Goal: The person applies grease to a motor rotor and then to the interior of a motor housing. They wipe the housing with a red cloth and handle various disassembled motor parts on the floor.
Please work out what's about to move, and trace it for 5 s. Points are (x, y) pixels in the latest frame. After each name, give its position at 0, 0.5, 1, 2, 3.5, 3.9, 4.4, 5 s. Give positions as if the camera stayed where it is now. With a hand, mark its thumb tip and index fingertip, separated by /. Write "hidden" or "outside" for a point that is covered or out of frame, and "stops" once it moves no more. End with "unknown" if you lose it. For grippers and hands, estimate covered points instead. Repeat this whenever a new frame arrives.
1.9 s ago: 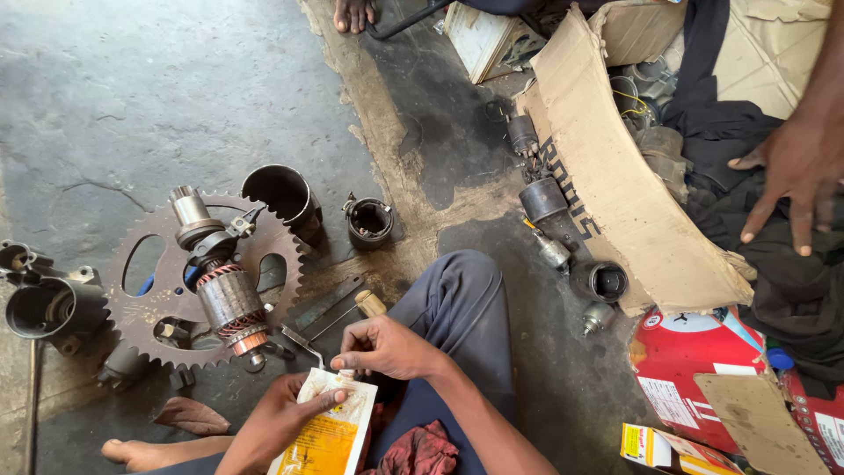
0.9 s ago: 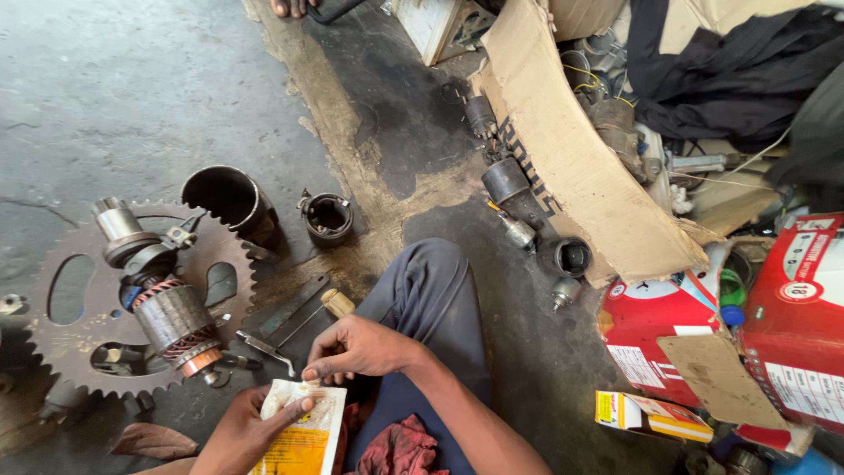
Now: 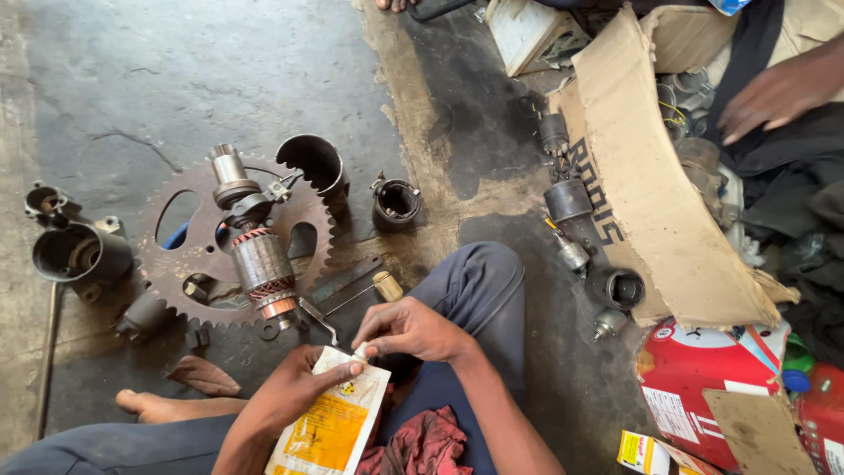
white and yellow grease pouch: (328, 422) (328, 420) (330, 423) (330, 434) (337, 423) (338, 422) (342, 422) (347, 423)
small white cap: (363, 351) (362, 347) (363, 352) (371, 334) (386, 341) (387, 340) stops
left hand: (356, 368)/(354, 380) (357, 367)/(353, 378) (358, 369)/(355, 382) (363, 370)/(360, 385) (358, 379)/(359, 360) (359, 377)/(362, 361) stops
right hand: (368, 354)/(358, 346) (375, 353)/(360, 343) (363, 347)/(353, 353) (374, 338)/(360, 332) (388, 355)/(361, 332) (389, 355)/(360, 333) (391, 352)/(362, 329) (393, 346)/(368, 327)

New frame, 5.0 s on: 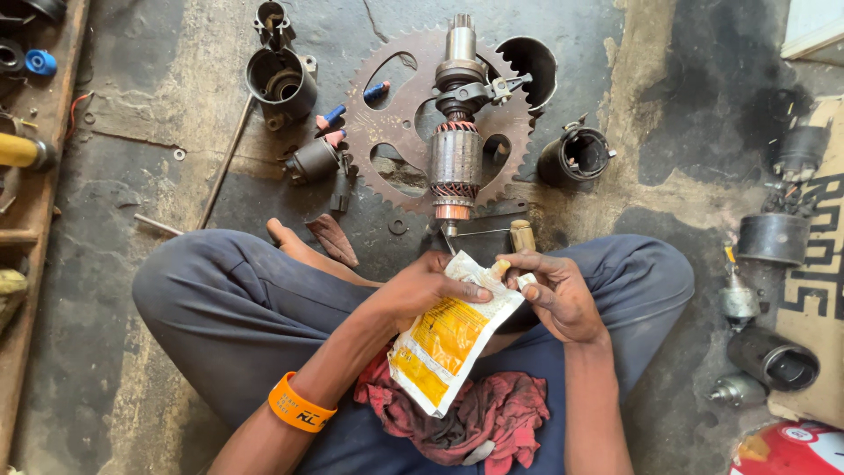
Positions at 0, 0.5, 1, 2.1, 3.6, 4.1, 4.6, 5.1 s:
white and yellow grease pouch: (452, 334) (310, 387) (166, 399) hidden (226, 370) stops
small white cap: (526, 281) (693, 294) (610, 280) (588, 243) (427, 281) (458, 225) (466, 227) (456, 283)
motor rotor with pinion gear: (458, 129) (458, 129) (458, 129) (437, 132) (431, 145) (437, 145) (432, 146) (429, 149)
left hand: (484, 297)/(488, 292) (327, 360)/(334, 348) (170, 338)/(143, 319) (504, 88)/(447, 49) (450, 166)/(401, 78) (458, 169)/(413, 83) (453, 167)/(410, 81) (461, 165)/(398, 78)
right hand: (529, 294)/(505, 262) (680, 296)/(644, 225) (610, 284)/(581, 208) (612, 239)/(573, 200) (428, 301)/(418, 228) (453, 236)/(452, 201) (460, 237)/(456, 188) (451, 304)/(452, 212)

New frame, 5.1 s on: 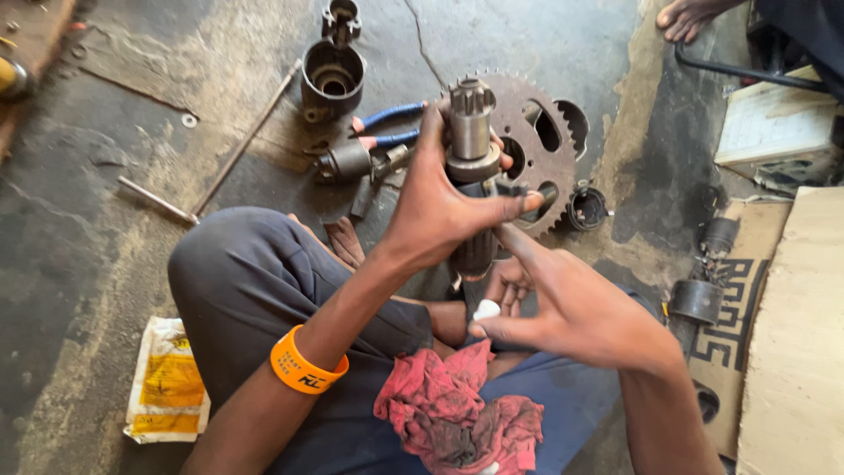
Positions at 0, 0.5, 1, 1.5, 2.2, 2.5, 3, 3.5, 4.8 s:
small white cap: (487, 313) (490, 294) (510, 336) (459, 265) (472, 273) (457, 296) (436, 282) (444, 277) (499, 288)
motor rotor with pinion gear: (473, 182) (479, 192) (473, 190) (455, 177) (477, 183) (474, 180) (472, 180) (470, 178) (495, 193)
left hand: (535, 208)/(487, 117) (515, 173)/(490, 124) (502, 161)/(474, 131) (479, 145)/(451, 117) (506, 165)/(450, 128) (507, 156)/(458, 105) (505, 157)/(455, 102) (503, 154)/(450, 100) (536, 198)/(473, 94)
right hand: (484, 332)/(485, 245) (481, 309)/(502, 202) (495, 353)/(517, 235) (450, 276)/(511, 184) (461, 289)/(516, 191) (447, 310)/(496, 200) (426, 290)/(512, 191) (442, 282)/(521, 187) (488, 304)/(498, 220)

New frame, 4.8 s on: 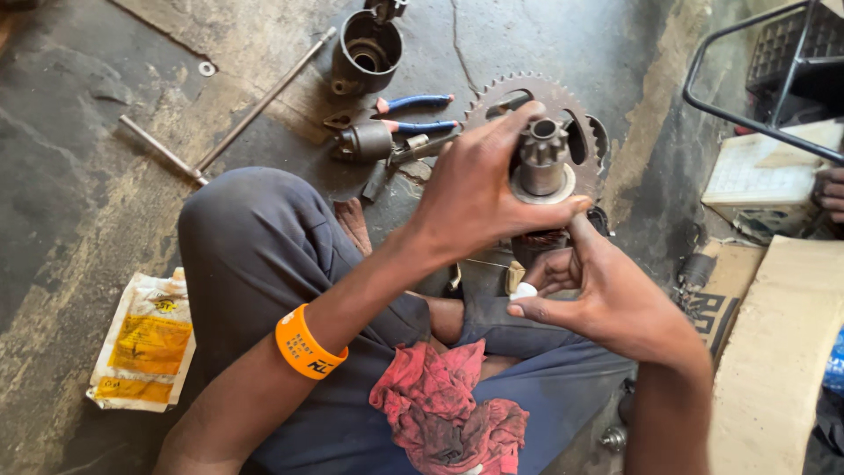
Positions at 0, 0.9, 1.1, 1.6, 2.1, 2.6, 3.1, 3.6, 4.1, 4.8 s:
small white cap: (524, 293) (514, 306) (489, 294) (464, 297) (455, 294) (406, 259) (411, 268) (453, 280) (585, 304) (447, 274)
motor rotor with pinion gear: (542, 198) (534, 195) (528, 189) (517, 184) (505, 179) (495, 178) (501, 177) (507, 180) (504, 182) (513, 197)
left hand: (582, 209)/(538, 99) (574, 198)/(522, 98) (567, 190)/(512, 116) (555, 164)/(497, 109) (528, 146)/(483, 129) (495, 119)/(481, 129) (493, 116)/(488, 125) (495, 120)/(489, 127) (500, 122)/(493, 128) (536, 142)/(509, 136)
right hand: (514, 306)/(530, 226) (506, 321)/(562, 203) (479, 307)/(523, 214) (455, 302)/(554, 208) (442, 299)/(485, 223) (393, 272)/(468, 190) (399, 275)/(447, 214) (449, 293)/(452, 210) (593, 309)/(546, 207) (446, 281)/(539, 214)

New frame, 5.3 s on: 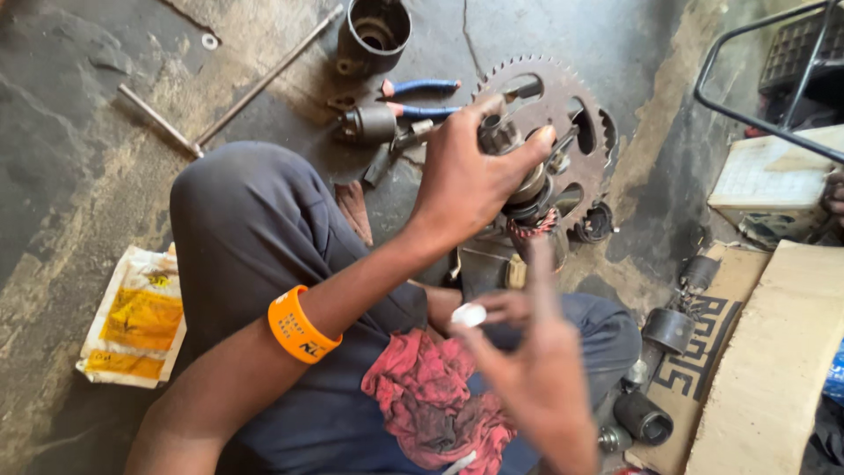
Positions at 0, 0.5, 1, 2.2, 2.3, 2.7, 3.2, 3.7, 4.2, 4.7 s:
small white cap: (468, 315) (467, 296) (502, 314) (490, 325) (473, 330) (494, 383) (405, 424) (560, 436) (529, 311) (553, 245)
motor rotor with pinion gear: (525, 195) (526, 197) (524, 197) (499, 214) (500, 216) (504, 222) (498, 222) (486, 210) (460, 174) (447, 172)
left hand: (551, 136)/(528, 124) (559, 136)/(529, 120) (552, 135)/(531, 123) (546, 114)/(533, 144) (548, 113)/(533, 146) (546, 118)/(532, 153) (556, 136)/(539, 167) (537, 109)/(520, 143) (490, 48)/(477, 93) (476, 44)/(466, 87)
right hand: (461, 328)/(543, 235) (464, 307)/(550, 227) (494, 331)/(551, 228) (488, 342)/(541, 236) (466, 339)/(502, 255) (490, 402)/(543, 260) (414, 442)/(444, 294) (573, 446)/(491, 299) (524, 322)/(597, 256) (545, 255)/(584, 212)

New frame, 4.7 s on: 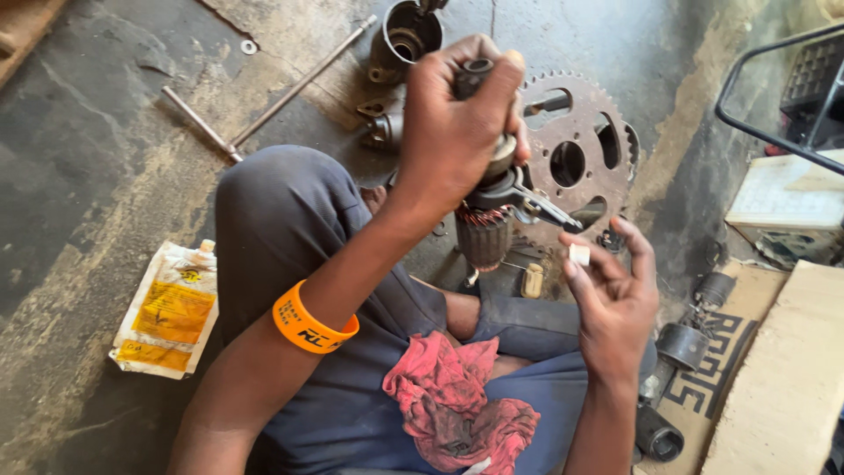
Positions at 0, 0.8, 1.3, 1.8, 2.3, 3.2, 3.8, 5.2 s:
white and yellow grease pouch: (169, 311) (169, 311) (169, 311) (169, 311) (169, 311) (169, 311) (169, 311) (159, 332)
small white cap: (579, 255) (518, 313) (516, 313) (502, 312) (506, 306) (502, 303) (503, 301) (477, 292)
motor rotor with pinion gear: (485, 179) (492, 188) (557, 181) (622, 121) (571, 108) (532, 125) (522, 134) (518, 159)
left hand: (522, 59)/(509, 99) (551, 94)/(528, 126) (556, 37)/(548, 89) outside/(594, 22) outside/(519, 23) (504, 19)/(475, 24) (496, 35)/(467, 32) (171, 283)/(168, 276)
right hand: (571, 264)/(612, 223) (514, 321)/(542, 286) (516, 313)/(537, 287) (504, 312)/(517, 290) (509, 310)/(518, 286) (505, 305)/(516, 283) (505, 303)/(517, 281) (484, 305)/(508, 254)

